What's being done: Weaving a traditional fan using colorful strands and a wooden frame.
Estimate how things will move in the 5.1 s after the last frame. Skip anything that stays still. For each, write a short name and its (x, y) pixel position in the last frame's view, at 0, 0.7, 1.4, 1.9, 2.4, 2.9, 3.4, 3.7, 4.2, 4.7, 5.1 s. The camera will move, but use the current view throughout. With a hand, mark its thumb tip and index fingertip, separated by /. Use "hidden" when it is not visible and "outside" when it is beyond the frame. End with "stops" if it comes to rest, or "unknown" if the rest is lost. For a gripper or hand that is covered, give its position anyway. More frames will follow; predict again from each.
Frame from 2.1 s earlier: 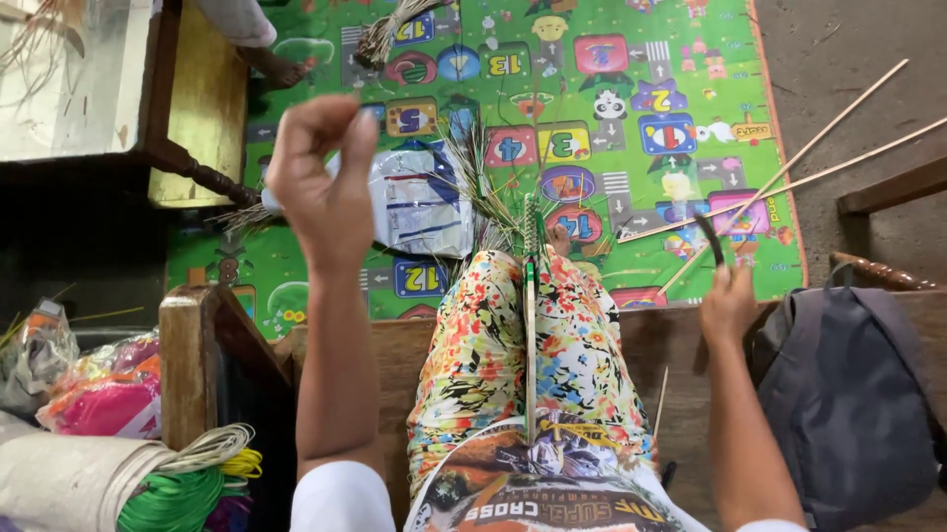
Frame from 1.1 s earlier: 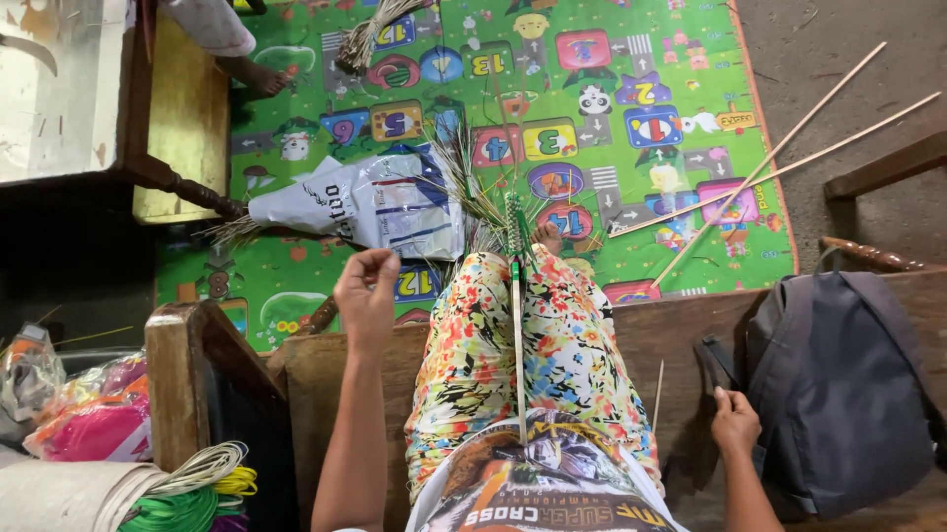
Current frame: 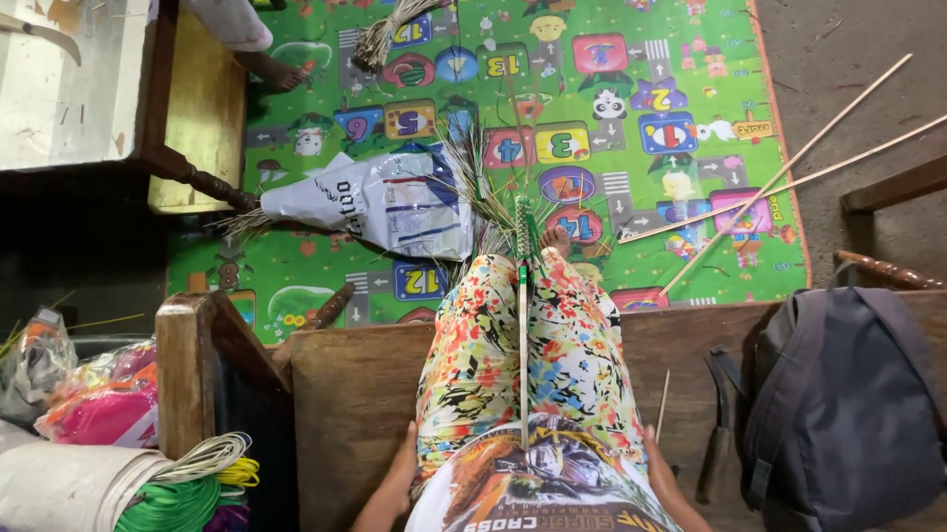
woven green and purple fan: (522, 321) (522, 321) (527, 324) (547, 225) (538, 325) (525, 332) stops
short pointed wooden stick: (661, 414) (661, 414) (659, 393) (697, 356) (659, 315) (538, 323) (521, 328) (513, 332) (508, 317) (507, 296) (506, 279)
left hand: (414, 418)/(439, 437) (503, 248)/(494, 225) (546, 223)/(522, 205) (463, 151)/(479, 112) (537, 204)/(548, 178) (516, 213)/(521, 187) (507, 212)/(509, 188) (505, 214)/(508, 191) (505, 214)/(509, 193) (503, 216)/(505, 194) (498, 196)/(502, 180)
right hand: (649, 420)/(633, 422) (646, 358)/(660, 355) (660, 382)/(662, 387) (694, 354)/(696, 354) (669, 303)/(667, 300) (543, 238)/(542, 248) (518, 231)/(523, 250) (515, 229)/(520, 249) (512, 228)/(518, 247) (517, 224)/(524, 241) (507, 220)/(516, 242)

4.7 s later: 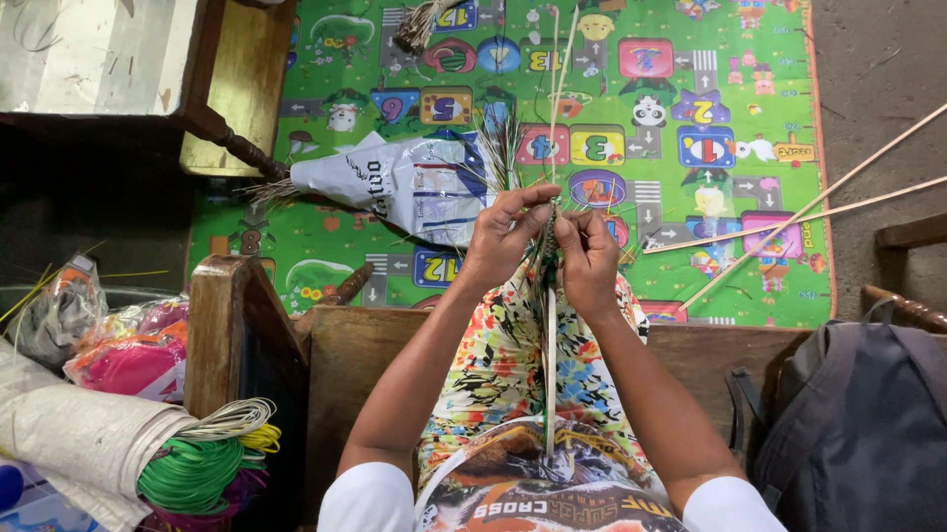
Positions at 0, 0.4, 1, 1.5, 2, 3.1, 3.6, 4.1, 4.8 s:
short pointed wooden stick: (577, 286) (577, 269) hidden hidden (569, 317) (571, 323) hidden hidden hidden
left hand: (549, 209)/(554, 187) (549, 187)/(554, 172) (570, 178)/(574, 173) (546, 304)/(548, 299) (538, 182)/(531, 184) (540, 172)/(532, 178) (530, 198)/(523, 198) (528, 197)/(523, 196) (535, 121)/(529, 115)
right hand: (561, 219)/(564, 236) (553, 214)/(558, 236) (557, 217)/(563, 242) (551, 226)/(555, 239) (540, 222)/(549, 248) (541, 228)/(550, 251) (537, 230)/(549, 254) (530, 228)/(545, 248) (527, 224)/(534, 235)

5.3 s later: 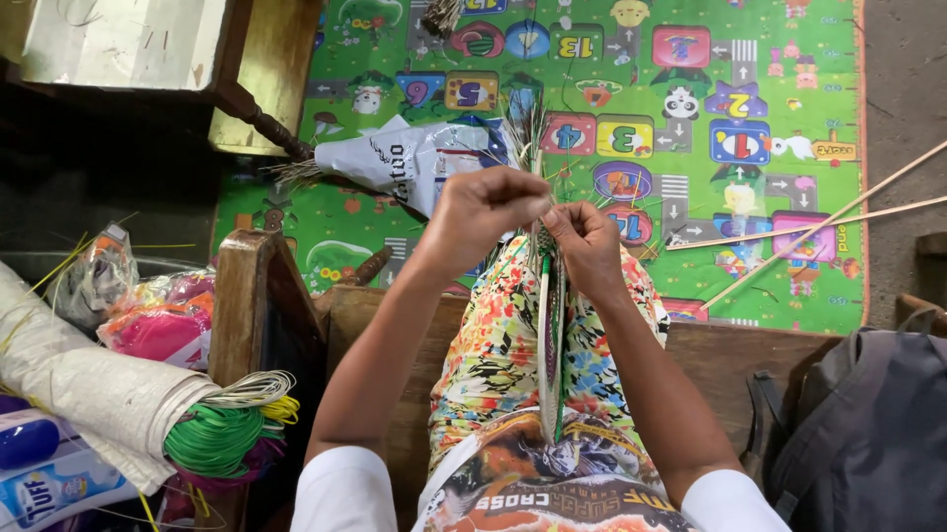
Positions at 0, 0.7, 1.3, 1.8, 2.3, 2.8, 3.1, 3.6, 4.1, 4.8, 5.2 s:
woven green and purple fan: (550, 321) (549, 321) (551, 321) (551, 319) (552, 321) (552, 322) (550, 321) (553, 316) (567, 316) (579, 316) (579, 328)
short pointed wooden stick: hidden hidden hidden hidden (576, 293) (576, 290) (574, 275) (584, 228) (607, 164) (621, 225) (621, 248)
left hand: (543, 205)/(545, 182) (540, 190)/(532, 190) (544, 166)/(533, 170) (551, 169)/(537, 173) (548, 200)/(538, 175) (551, 174)/(544, 172) (549, 184)/(537, 183) (560, 209)/(544, 207) (569, 221)/(569, 218) (574, 301)/(575, 310) (586, 293)/(566, 311)
right hand: (546, 210)/(553, 227) (545, 213)/(552, 231) (545, 217)/(553, 236) (548, 219)/(555, 238) (579, 221)/(569, 233) (580, 222)/(573, 233) (586, 212)/(581, 221) (602, 175)/(598, 186) (593, 151)/(579, 154) (616, 173)/(605, 169) (597, 211)/(615, 238)

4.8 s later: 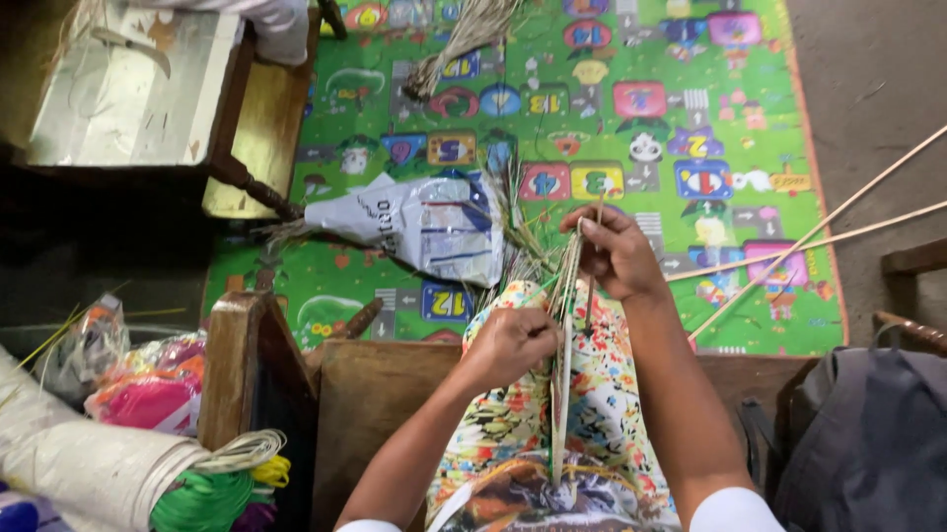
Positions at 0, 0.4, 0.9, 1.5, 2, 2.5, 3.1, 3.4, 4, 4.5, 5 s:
woven green and purple fan: (562, 355) (564, 366) (561, 363) (555, 376) (551, 386) (561, 382) stops
short pointed wooden stick: (593, 266) (596, 287) (600, 315) (593, 369) (637, 418) (650, 410) (812, 321) (764, 319) (711, 289) (711, 290) (726, 313)
left hand: (556, 341)/(558, 349) (567, 332)/(549, 351) (579, 214)/(593, 223) (562, 232)/(575, 242) (560, 251)/(575, 257) (587, 247)/(600, 258) (573, 254)/(598, 246) (577, 280)/(586, 253) (588, 282)/(588, 258) (577, 283)/(595, 286) (583, 255)/(583, 253)
right hand: (584, 220)/(574, 216) (570, 254)/(589, 278) (561, 270)/(569, 281) (567, 356)/(577, 380) (648, 365)/(644, 352) (665, 390)/(670, 349) (700, 320)/(703, 318) (665, 299)/(679, 298) (628, 273)/(640, 272) (636, 271)/(645, 270) (625, 275)/(637, 278)

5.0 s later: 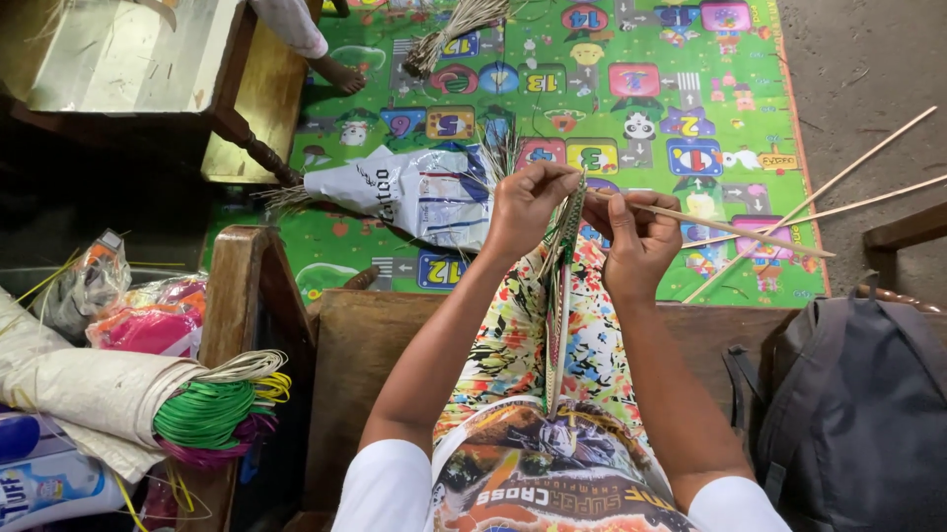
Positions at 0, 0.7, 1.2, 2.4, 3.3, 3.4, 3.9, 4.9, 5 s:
woven green and purple fan: (559, 296) (556, 293) (547, 298) stops
short pointed wooden stick: (713, 225) (665, 200) (648, 184) (629, 178) (626, 181) (630, 181) (636, 183) (691, 137) (703, 135)
left hand: (580, 177)/(579, 176) (573, 178)/(571, 177) (550, 174)/(540, 176) (518, 171)/(524, 170) (522, 197)/(513, 195) (524, 198)/(515, 196) (527, 197)/(520, 197) (548, 207)/(542, 195) (551, 211)/(539, 195)
right hand: (619, 194)/(630, 198) (606, 192)/(617, 194) (580, 186)/(590, 185) (570, 188)/(578, 186) (568, 186)/(576, 185) (567, 186)/(575, 185) (571, 189)/(581, 188) (619, 184)/(612, 185) (629, 182)/(623, 184)

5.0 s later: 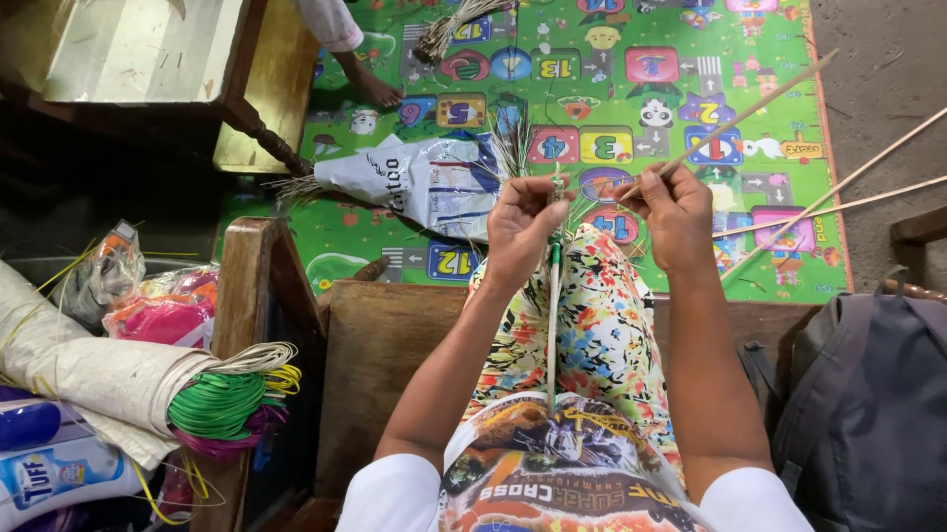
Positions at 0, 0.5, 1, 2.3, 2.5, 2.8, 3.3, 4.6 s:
woven green and purple fan: (553, 296) (556, 296) (555, 296) (556, 295) (559, 296) (561, 290) (564, 283) (555, 276)
short pointed wooden stick: (727, 124) (754, 122) (772, 126) (711, 202) (692, 189) (668, 169) (667, 173) (638, 159)
left hand: (565, 203)/(552, 187) (553, 193)/(553, 187) (567, 198)/(554, 190) (553, 177)/(558, 172) (559, 172)/(562, 164) (560, 164)/(560, 160) (558, 171)/(559, 165) (553, 163)/(559, 149)
right hand: (646, 173)/(640, 175) (664, 173)/(661, 174) (673, 180)/(668, 181) (622, 179)/(635, 185) (610, 167)/(623, 172) (595, 153)/(605, 157) (596, 161)/(607, 164) (587, 163)/(594, 163)

